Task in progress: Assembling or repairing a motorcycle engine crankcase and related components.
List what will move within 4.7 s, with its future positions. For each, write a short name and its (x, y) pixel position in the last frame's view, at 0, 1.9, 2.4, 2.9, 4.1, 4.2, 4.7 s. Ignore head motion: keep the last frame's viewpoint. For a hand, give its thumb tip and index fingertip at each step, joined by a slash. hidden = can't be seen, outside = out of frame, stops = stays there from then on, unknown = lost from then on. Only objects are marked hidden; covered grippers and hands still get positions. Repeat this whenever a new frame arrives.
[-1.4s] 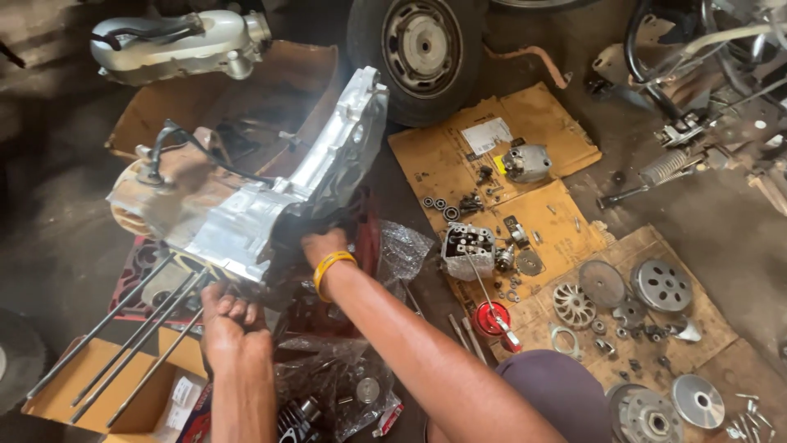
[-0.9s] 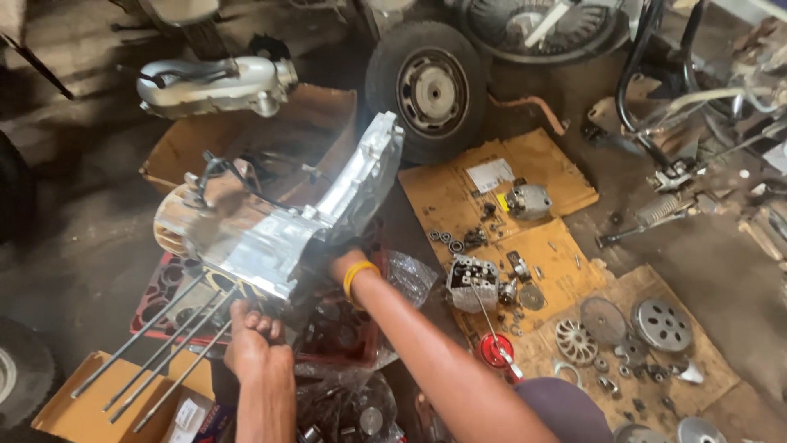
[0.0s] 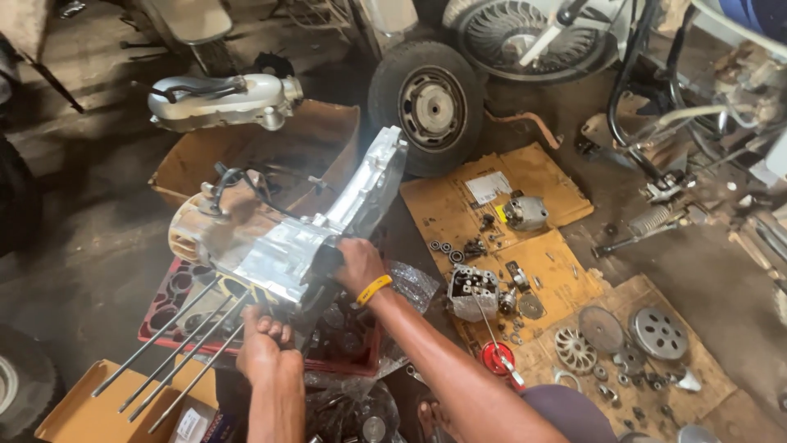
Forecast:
silver engine crankcase with long studs: (288, 244) hidden hidden (326, 229) (280, 250) (281, 253) (298, 243)
left hand: (253, 303)/(258, 311) outside outside (240, 330)/(256, 344) (287, 289)/(295, 289) (289, 289)/(298, 289) (300, 290)/(309, 290)

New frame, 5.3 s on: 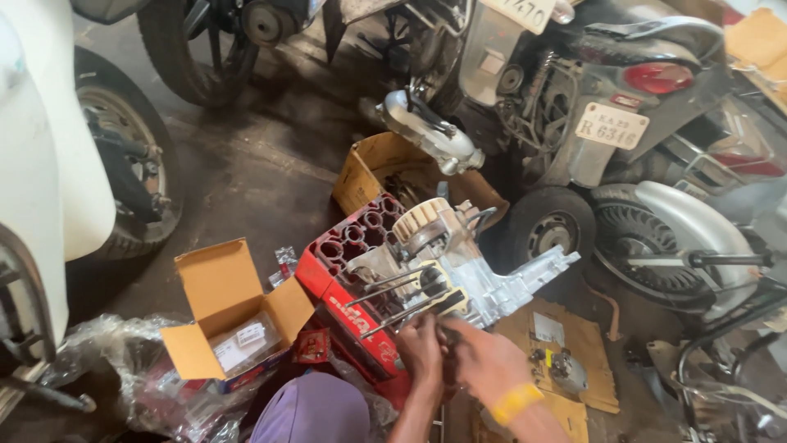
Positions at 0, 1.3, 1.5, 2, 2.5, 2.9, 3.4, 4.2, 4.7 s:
silver engine crankcase with long studs: (465, 271) (469, 270) (464, 270) (471, 273) (467, 269) (467, 269) (467, 270) (474, 274) (487, 280)
left hand: (426, 313)/(437, 326) (452, 318)/(452, 299) (451, 320)/(453, 311) (450, 316)/(449, 307) (449, 314)/(448, 313) (449, 315)/(449, 311) (450, 313)/(450, 309) (450, 314)/(453, 295) (465, 317)/(458, 337)
right hand: (461, 349)/(443, 327) (530, 362)/(514, 354) (523, 368)/(506, 357) (504, 332)/(496, 334) (515, 318)/(521, 337) (500, 326)/(494, 337) (495, 328)/(491, 349) (486, 325)/(494, 351) (491, 330)/(498, 344)

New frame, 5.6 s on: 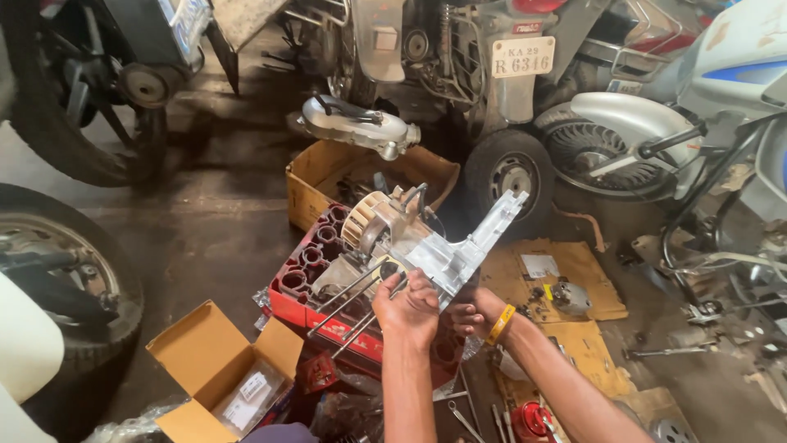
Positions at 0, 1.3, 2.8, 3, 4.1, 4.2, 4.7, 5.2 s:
silver engine crankcase with long studs: (425, 256) (420, 253) (434, 263) (436, 265) (449, 267) (450, 267) (445, 267) (442, 264)
left hand: (396, 276)/(415, 274) (388, 269)/(413, 263) (416, 306)/(416, 291) (414, 311)/(424, 290) (441, 328)/(427, 291) (443, 328)/(428, 288) (436, 307)/(429, 295) (428, 299)/(419, 291)
right hand: (454, 293)/(458, 301) (453, 288)/(457, 298) (455, 300)/(462, 305) (456, 301)/(463, 305) (461, 309)/(463, 310) (462, 309)/(463, 310) (459, 299)/(453, 309) (462, 293)/(447, 301)

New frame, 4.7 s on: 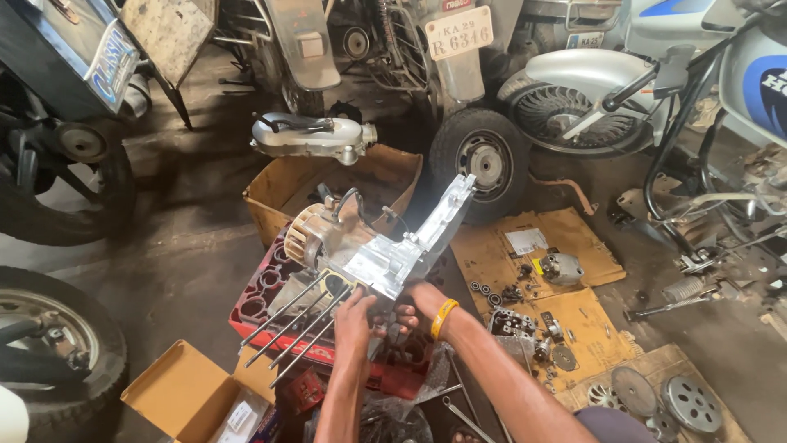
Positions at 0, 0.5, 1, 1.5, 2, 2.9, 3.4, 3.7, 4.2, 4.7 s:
left hand: (374, 300)/(372, 289) (364, 293)/(362, 287) (358, 291)/(371, 292) (352, 291)/(362, 293) (350, 291)/(359, 294) (350, 295)/(354, 290) (349, 295)/(353, 289) (348, 294)/(352, 289) stops
right hand: (396, 288)/(390, 299) (403, 282)/(389, 292) (414, 283)/(400, 281) (430, 292)/(420, 274) (421, 276)/(415, 270) (417, 271)/(416, 271) (413, 271)/(417, 273) (410, 270)/(414, 272) (399, 281)/(390, 282) (386, 291)/(384, 303)

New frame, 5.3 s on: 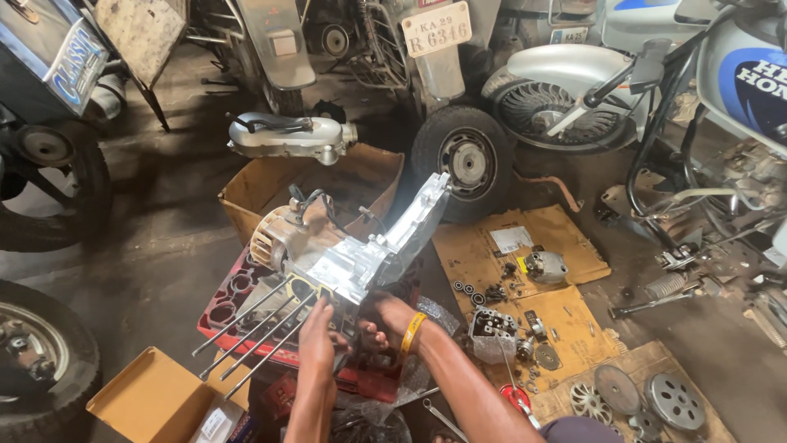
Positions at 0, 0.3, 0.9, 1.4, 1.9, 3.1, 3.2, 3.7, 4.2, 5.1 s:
silver engine crankcase with long studs: (344, 262) (344, 262) (342, 263) (348, 261) (347, 262) (353, 261) (355, 261) (362, 258) (358, 261) (354, 262)
left hand: (329, 310)/(326, 297) (333, 303)/(323, 290) (322, 293)/(339, 297) (322, 295)/(339, 297) (321, 297)/(334, 296) (338, 305)/(338, 296) (337, 306)/(337, 296) (349, 286)/(360, 294) (343, 290)/(347, 297) (341, 287)/(345, 291)
right hand: (360, 301)/(356, 313) (363, 300)/(352, 308) (361, 303)/(359, 311) (386, 285)/(374, 289) (374, 294)/(364, 299) (380, 297)/(386, 308) (380, 297)/(385, 306) (382, 293)/(378, 301) (378, 292)/(375, 303) (370, 284)/(361, 302)

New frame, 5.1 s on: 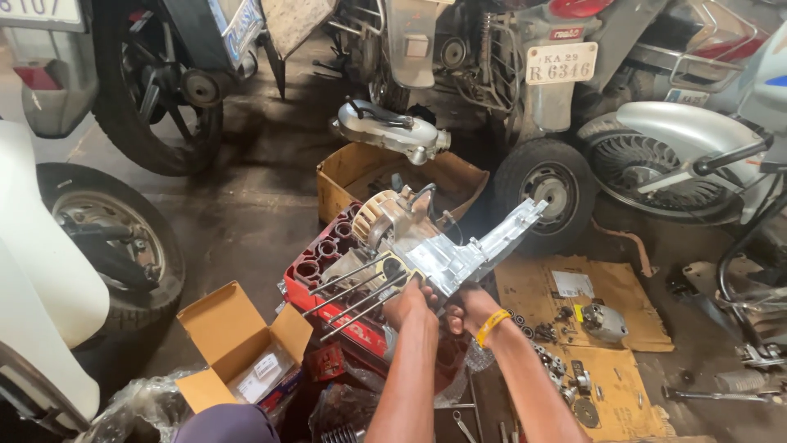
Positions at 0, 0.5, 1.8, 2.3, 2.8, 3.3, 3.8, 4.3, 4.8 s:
silver engine crankcase with long studs: (437, 258) (431, 257) (422, 259) (429, 256) (428, 257) (425, 264) (444, 260) (424, 253) (423, 249)
left hand: (416, 278)/(419, 284) (408, 278)/(410, 284) (391, 283)/(399, 297) (398, 279)/(406, 295) (397, 282)/(407, 296) (397, 295)/(403, 304) (415, 313)/(432, 324) (405, 302)/(418, 309) (399, 301)/(419, 305)
right hand: (450, 283)/(439, 298) (482, 282)/(469, 282) (458, 283)/(459, 278) (456, 277)/(459, 266) (450, 293)/(443, 291) (447, 297)/(442, 293) (473, 315)/(465, 314) (417, 305)/(419, 286) (410, 301)/(420, 296)

